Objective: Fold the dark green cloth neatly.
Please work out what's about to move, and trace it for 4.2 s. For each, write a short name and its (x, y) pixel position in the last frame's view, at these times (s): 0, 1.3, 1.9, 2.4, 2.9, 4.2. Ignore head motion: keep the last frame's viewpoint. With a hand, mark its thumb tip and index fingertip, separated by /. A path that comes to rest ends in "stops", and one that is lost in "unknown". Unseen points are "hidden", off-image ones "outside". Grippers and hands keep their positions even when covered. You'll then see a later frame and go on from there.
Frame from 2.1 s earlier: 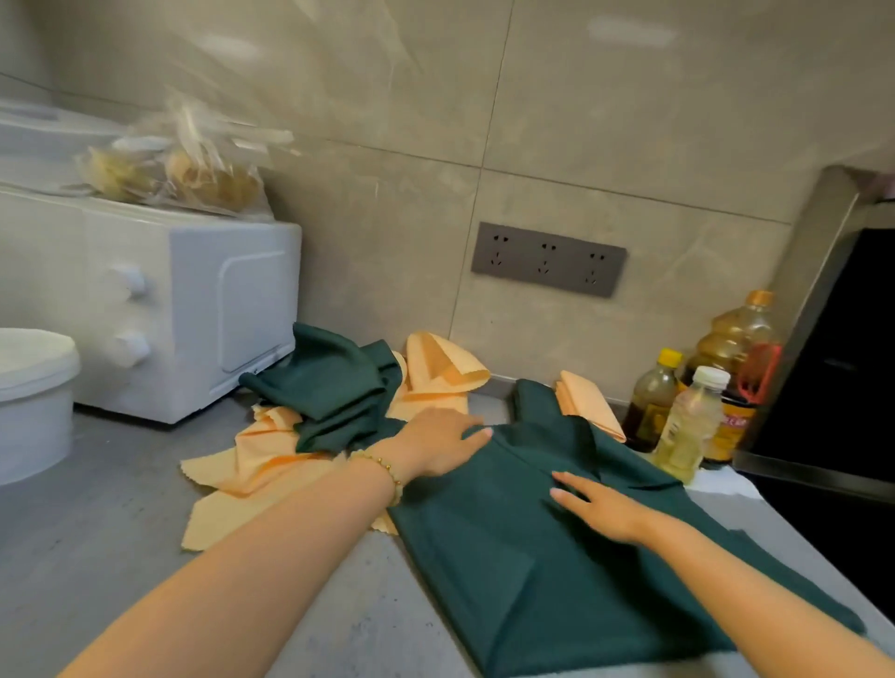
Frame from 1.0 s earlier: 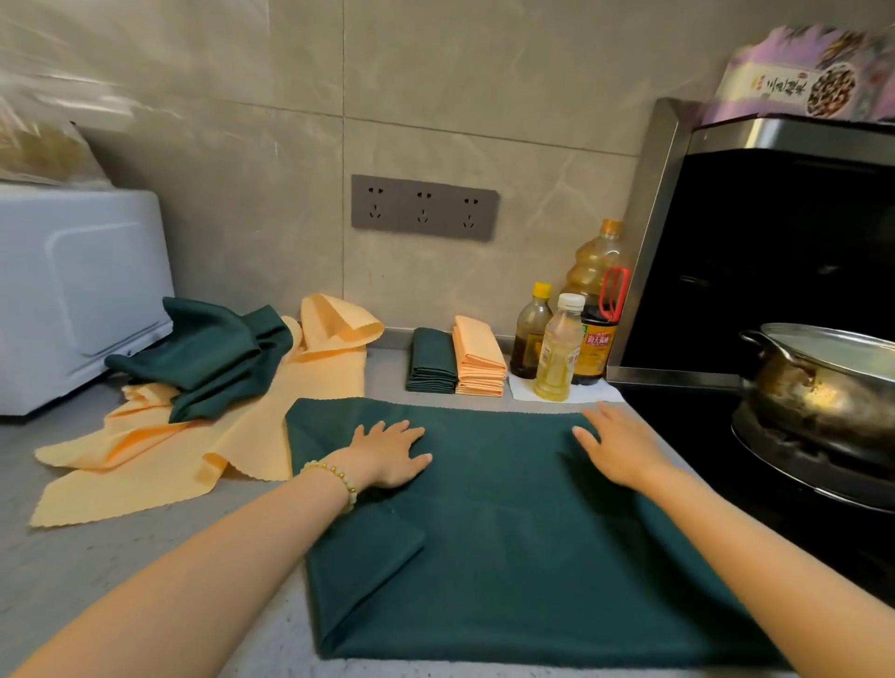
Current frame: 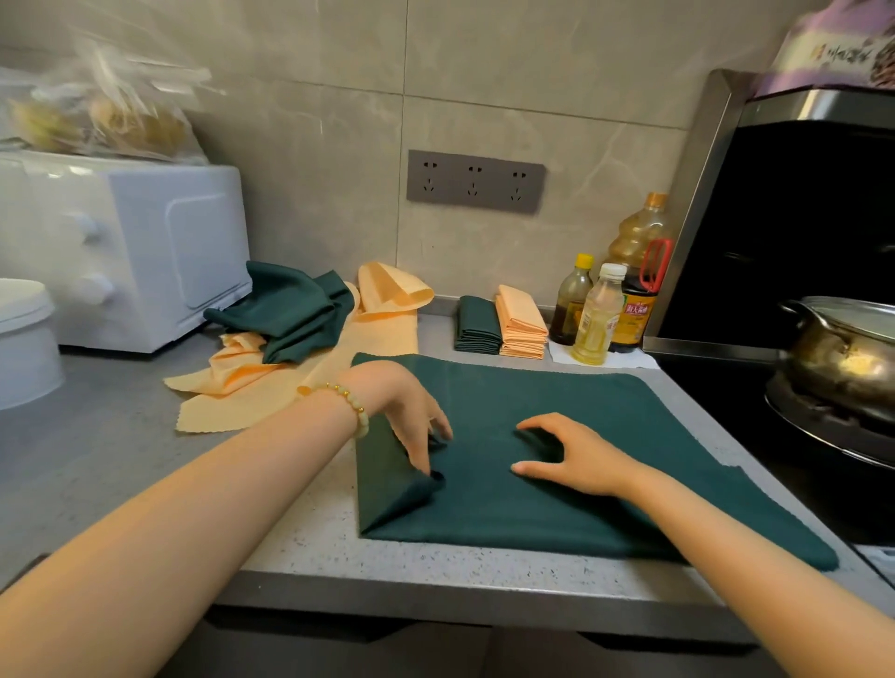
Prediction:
dark green cloth: (538, 454) (517, 450) (516, 448) (503, 446) (503, 446) (511, 447)
left hand: (427, 471)/(443, 427) (444, 428)/(428, 429) (439, 429)/(429, 420) (516, 467)/(513, 430) (554, 492)/(519, 436) (431, 451)/(424, 428)
right hand: (511, 466)/(513, 426) (564, 446)/(568, 440) (568, 435)/(573, 437) (536, 463)/(532, 433) (693, 483)/(701, 455) (513, 455)/(511, 429)

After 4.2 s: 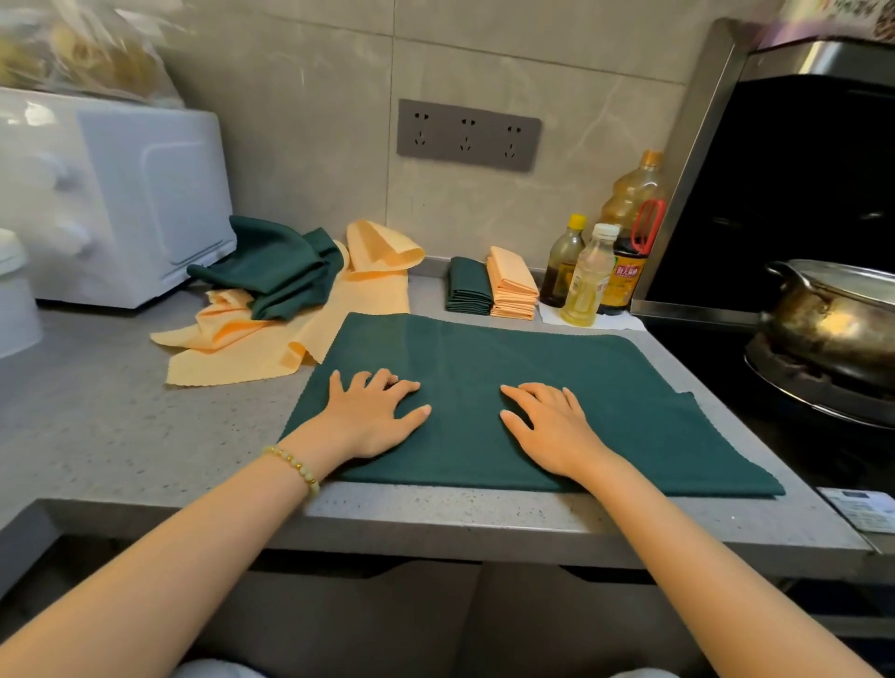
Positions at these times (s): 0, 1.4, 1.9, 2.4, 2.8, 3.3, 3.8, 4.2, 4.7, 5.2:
dark green cloth: (503, 398) (524, 414) (524, 427) (528, 431) (521, 431) (522, 435) (514, 431) (526, 428) (503, 424) (500, 426)
left hand: (424, 404)/(417, 382) (484, 422)/(475, 427) (473, 459)/(470, 459) (483, 470)/(487, 476) (460, 463)/(470, 460) (415, 397)/(428, 361) (496, 466)/(499, 462) (508, 465)/(490, 465) (580, 442)/(576, 402) (576, 431)/(572, 398)
right hand: (504, 408)/(503, 384) (567, 438)/(549, 399) (644, 453)/(620, 431) (622, 486)/(608, 467) (506, 478)/(493, 472) (504, 479)/(494, 469) (514, 477)/(504, 477) (546, 486)/(536, 480) (655, 482)/(638, 463) (732, 502)/(708, 476)

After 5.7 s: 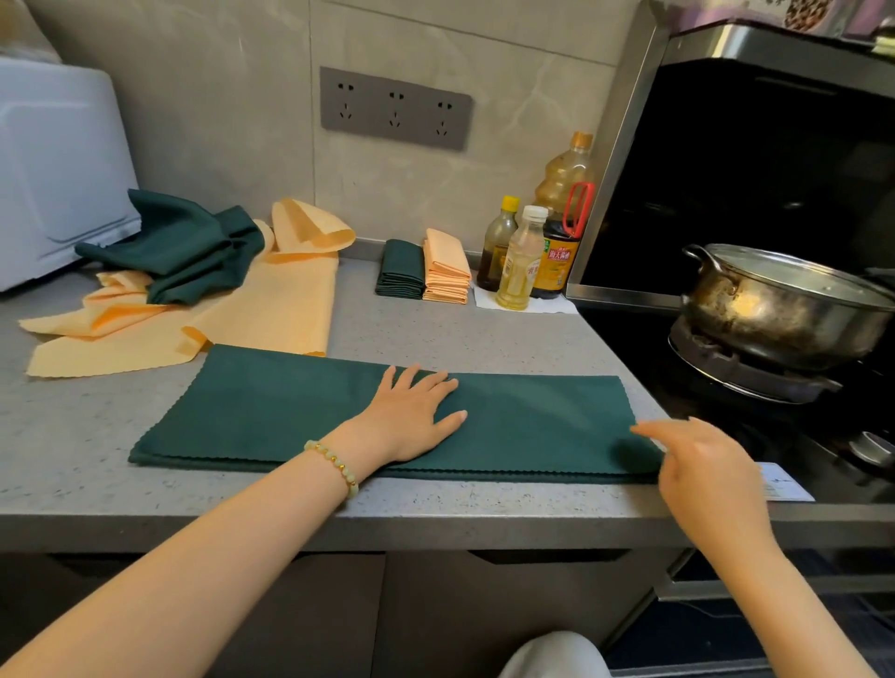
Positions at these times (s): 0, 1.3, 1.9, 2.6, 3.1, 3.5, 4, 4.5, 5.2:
dark green cloth: (406, 417) (393, 418) (393, 418) (409, 418) (399, 447) (402, 423) (458, 412) (467, 408) (443, 395)
left hand: (464, 410)/(456, 374) (397, 392)/(404, 363) (424, 414)/(419, 371) (396, 385)/(402, 365) (378, 413)/(404, 385) (338, 401)/(368, 400) (411, 426)/(380, 453) (421, 380)/(397, 396) (447, 415)/(441, 373)
right hand: (679, 462)/(638, 431) (412, 391)/(424, 361) (574, 403)/(590, 378) (478, 432)/(461, 405) (418, 551)/(405, 461) (430, 484)/(404, 475) (514, 420)/(521, 418) (527, 404)/(535, 412) (458, 405)/(451, 365)

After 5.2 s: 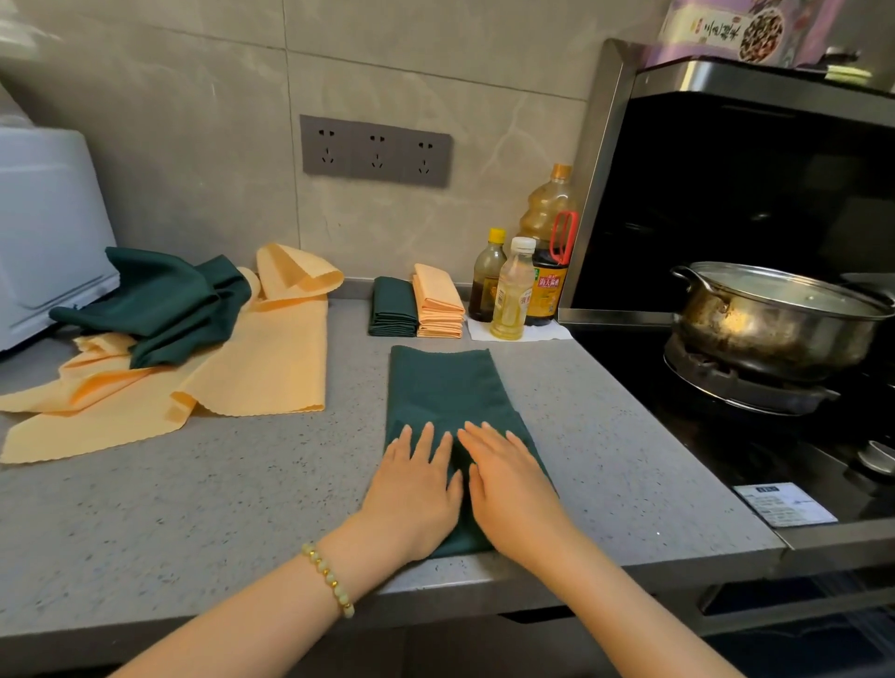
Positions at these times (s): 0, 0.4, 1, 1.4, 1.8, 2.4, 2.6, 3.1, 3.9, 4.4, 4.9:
dark green cloth: (454, 440) (454, 440) (459, 456) (460, 466) (456, 463) (446, 463) (447, 459) (426, 386) (422, 423) stops
left hand: (459, 463)/(448, 417) (453, 467)/(420, 415) (431, 490)/(440, 455) (424, 538)/(443, 463) (390, 512)/(434, 492) (405, 495)/(437, 444) (400, 478)/(429, 448) (388, 403)/(380, 413) (422, 388)/(416, 363) (422, 424)/(414, 390) (419, 441)/(378, 393)
right hand: (470, 454)/(459, 410) (480, 463)/(481, 419) (522, 469)/(486, 465) (515, 553)/(496, 485) (512, 524)/(521, 504) (510, 483)/(470, 464) (497, 477)/(475, 463) (485, 389)/(501, 405) (434, 388)/(432, 365) (434, 426)/(434, 392) (474, 424)/(476, 395)

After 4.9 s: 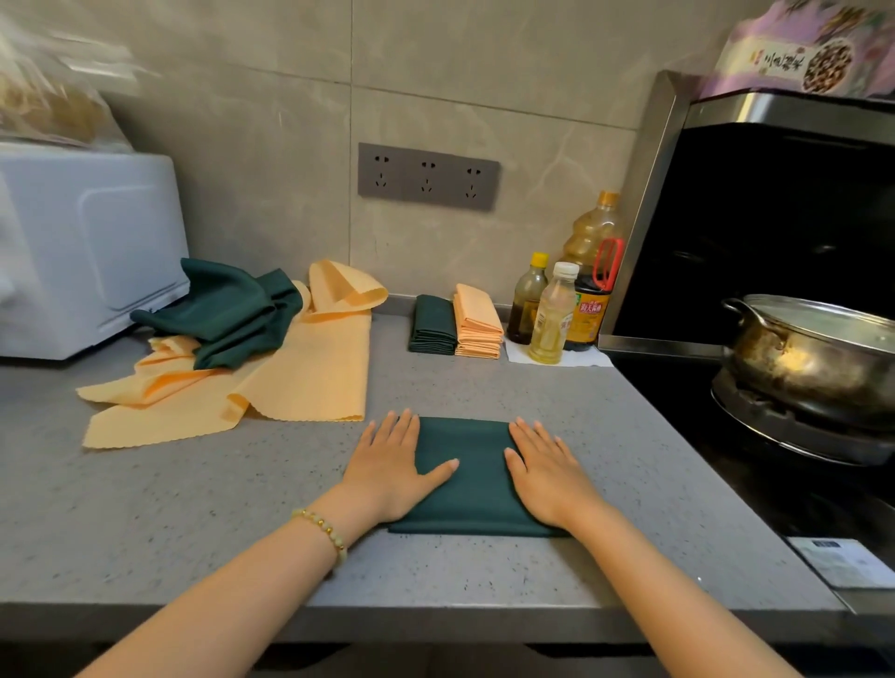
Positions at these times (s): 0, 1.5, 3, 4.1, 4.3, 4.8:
dark green cloth: (471, 475) (466, 443) (466, 452) (433, 419) (433, 360) (440, 276)
left hand: (453, 458)/(415, 407) (402, 443)/(391, 412) (440, 438)/(432, 407) (428, 421)/(423, 405) (423, 365)/(422, 348) (429, 281)/(409, 266)
right hand: (509, 446)/(511, 417) (522, 442)/(532, 449) (456, 440)/(456, 411) (449, 455)/(459, 414) (457, 374)/(474, 342) (452, 286)/(461, 267)

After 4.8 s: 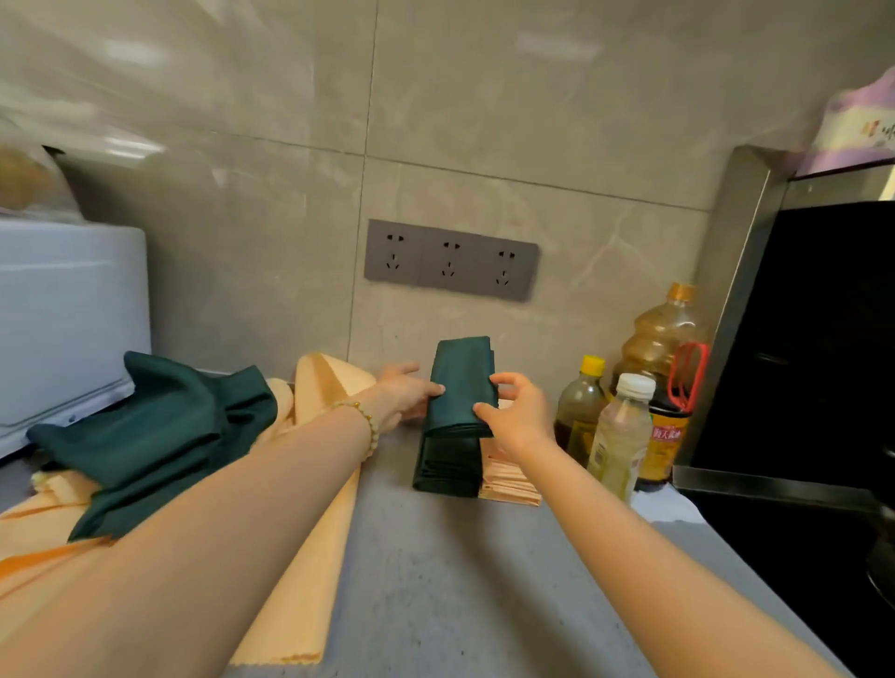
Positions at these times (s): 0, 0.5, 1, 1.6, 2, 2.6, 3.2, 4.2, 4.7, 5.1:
dark green cloth: (461, 387) (453, 420) stops
dark green cloth: (151, 433) (151, 433) (151, 433) (181, 444) (180, 441) (188, 481) hidden (419, 547) (389, 552) (366, 542)
left hand: (446, 392)/(420, 368) (477, 437)/(436, 405) (454, 455)/(438, 403) (160, 351)/(132, 365) (148, 346)/(142, 341) (311, 311)/(318, 286) (517, 49)/(476, 52) (339, 367)/(367, 376) (320, 318)/(319, 340) (287, 451)/(305, 412)
right hand: (478, 403)/(490, 374) (479, 430)/(489, 420) (473, 428)/(486, 404) (245, 386)/(258, 360) (251, 383)/(262, 362) (286, 368)/(307, 289) (466, 99)/(416, 105) (559, 388)/(548, 398) (540, 417)/(490, 377) (509, 536)/(499, 513)

